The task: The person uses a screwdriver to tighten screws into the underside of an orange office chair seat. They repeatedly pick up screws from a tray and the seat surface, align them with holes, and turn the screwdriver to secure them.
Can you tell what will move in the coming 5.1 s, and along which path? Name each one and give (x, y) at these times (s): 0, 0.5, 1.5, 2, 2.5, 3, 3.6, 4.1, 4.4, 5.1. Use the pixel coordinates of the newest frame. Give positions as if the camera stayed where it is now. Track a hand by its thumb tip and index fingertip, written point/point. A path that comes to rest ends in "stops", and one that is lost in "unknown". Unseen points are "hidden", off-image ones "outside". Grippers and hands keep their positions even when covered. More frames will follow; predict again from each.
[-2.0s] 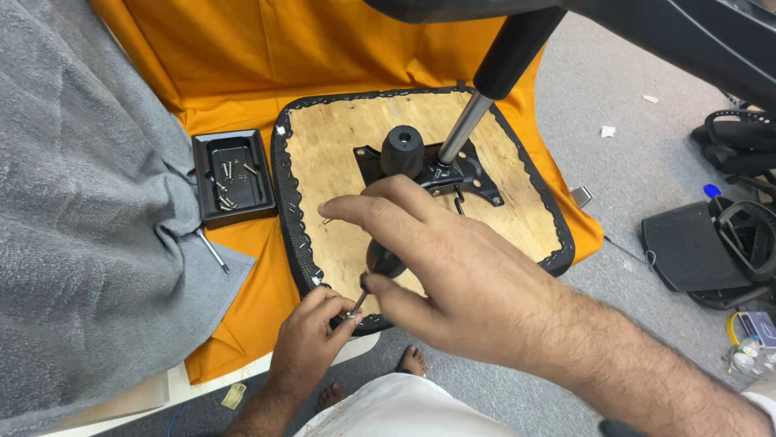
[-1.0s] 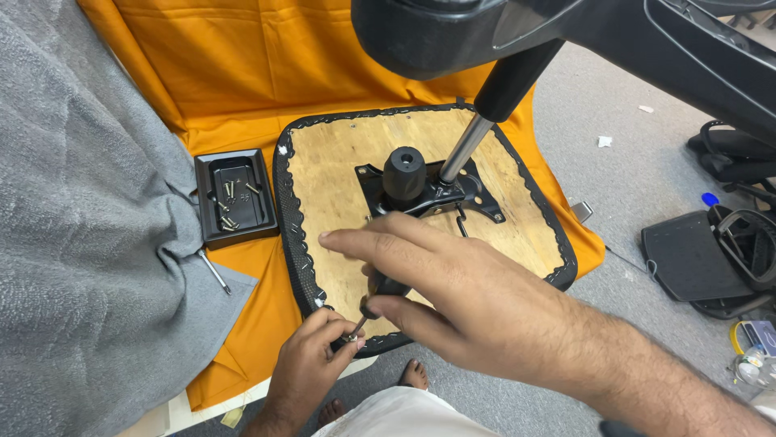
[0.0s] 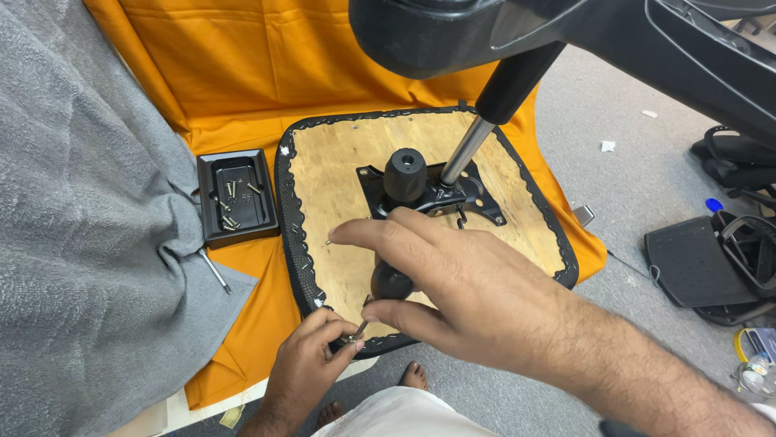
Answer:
black-handled screwdriver: (384, 291) (387, 293) (416, 272) (428, 256) (431, 262) (417, 265) (399, 262) (365, 278) (366, 284) (369, 288)
small metal screw: (352, 340) (352, 339) (353, 340) (358, 321) (357, 319) (355, 316) (354, 318) (352, 323) (353, 329) (351, 339)
left hand: (359, 347)/(356, 329) (362, 347)/(357, 328) (368, 354)/(360, 318) (370, 332)/(358, 309) (370, 325)/(359, 310) (367, 320)/(361, 311) (365, 321)/(356, 315) (365, 330)/(356, 315) (365, 334)/(359, 322) (361, 346)/(357, 329)
right hand: (369, 317)/(342, 236) (367, 320)/(337, 243) (413, 278)/(398, 239) (442, 253)/(441, 225) (451, 251)/(448, 221) (413, 270)/(431, 236) (410, 272)/(403, 215) (363, 300)/(350, 251) (360, 311)/(327, 254) (362, 305)/(320, 236)

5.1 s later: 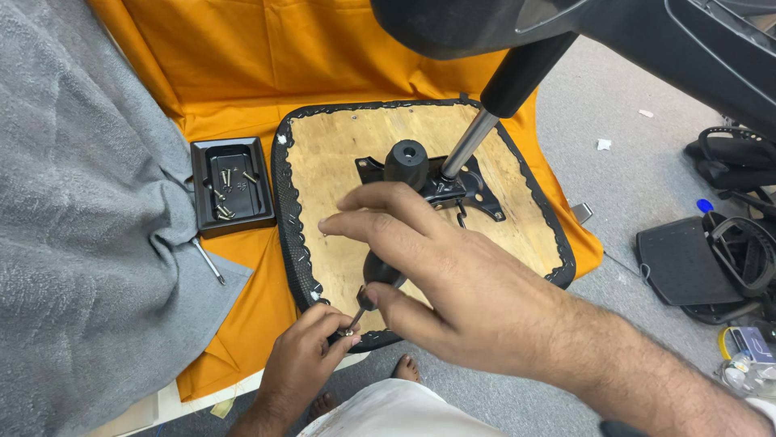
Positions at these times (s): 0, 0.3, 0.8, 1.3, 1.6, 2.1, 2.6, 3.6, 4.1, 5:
black-handled screwdriver: (376, 280) (380, 284) (382, 286) (390, 286) (388, 286) (390, 289) (392, 285) (391, 292) (391, 294) (384, 294)
right hand: (368, 298)/(326, 225) (369, 305)/(331, 232) (375, 307)/(340, 234) (373, 308)/(348, 233) (364, 309)/(347, 236) (367, 314)/(344, 230) (378, 309)/(347, 229) (374, 317)/(352, 258) (376, 320)/(348, 245) (390, 313)/(343, 239)

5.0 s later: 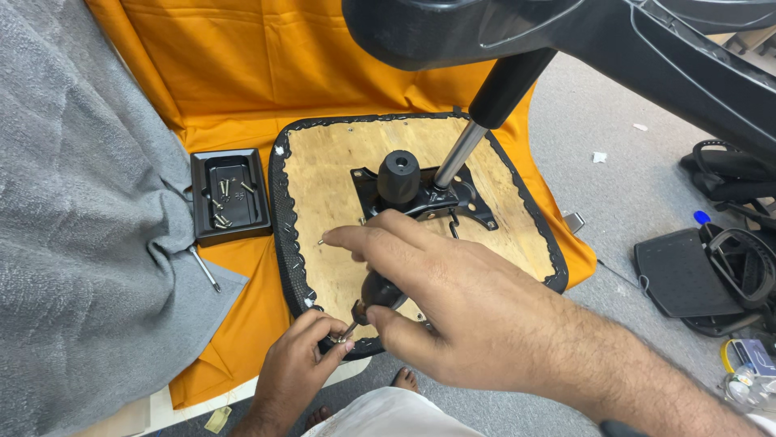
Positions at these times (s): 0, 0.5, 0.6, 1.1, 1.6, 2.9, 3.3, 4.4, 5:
right hand: (380, 315)/(334, 243) (364, 318)/(329, 218) (359, 314)/(323, 232) (362, 338)/(311, 244) (378, 308)/(334, 243) (375, 319)/(340, 251) (373, 316)/(334, 241) (370, 316)/(327, 246) (370, 313)/(340, 225)

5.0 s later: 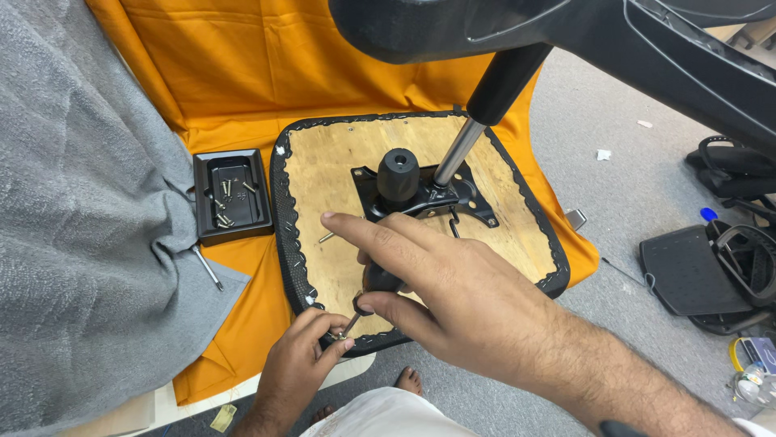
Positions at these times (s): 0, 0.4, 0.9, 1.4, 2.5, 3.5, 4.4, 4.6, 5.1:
right hand: (368, 310)/(338, 224) (374, 319)/(330, 228) (367, 322)/(322, 232) (367, 310)/(329, 231) (376, 308)/(343, 240) (366, 317)/(339, 243) (367, 307)/(334, 249) (365, 308)/(340, 243) (362, 311)/(346, 249)

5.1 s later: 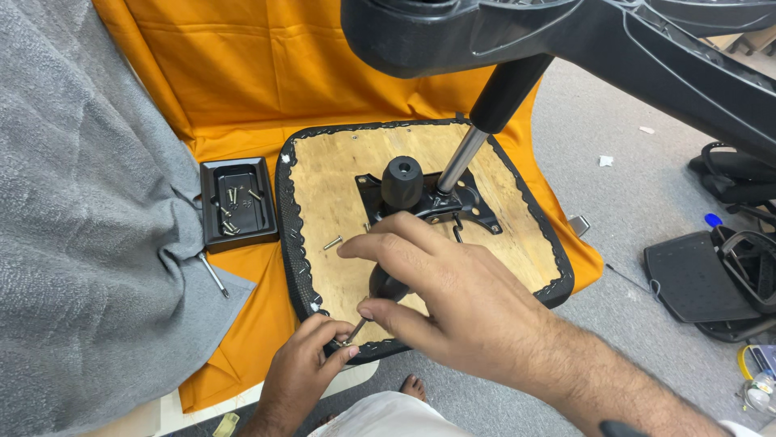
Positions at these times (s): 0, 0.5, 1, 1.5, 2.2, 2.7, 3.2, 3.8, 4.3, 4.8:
right hand: (367, 316)/(351, 254) (363, 317)/(345, 246) (365, 313)/(357, 261) (361, 320)/(349, 246) (365, 305)/(337, 221) (364, 312)/(337, 224) (345, 315)/(337, 227) (360, 307)/(341, 225) (363, 304)/(343, 227) (359, 321)/(345, 262)

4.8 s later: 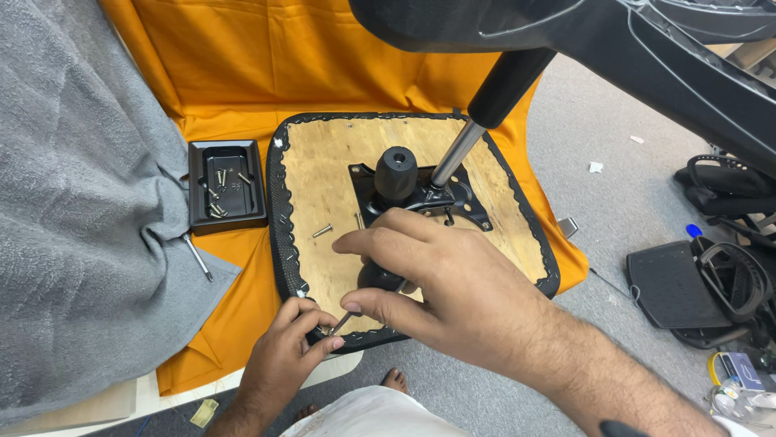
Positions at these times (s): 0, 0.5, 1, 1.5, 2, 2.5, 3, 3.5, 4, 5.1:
right hand: (351, 310)/(339, 250) (349, 310)/(333, 230) (341, 307)/(321, 244) (351, 302)/(318, 222) (360, 307)/(322, 247) (377, 308)/(319, 227) (351, 298)/(314, 230) (349, 306)/(316, 202) (359, 315)/(323, 244) (368, 314)/(323, 248)

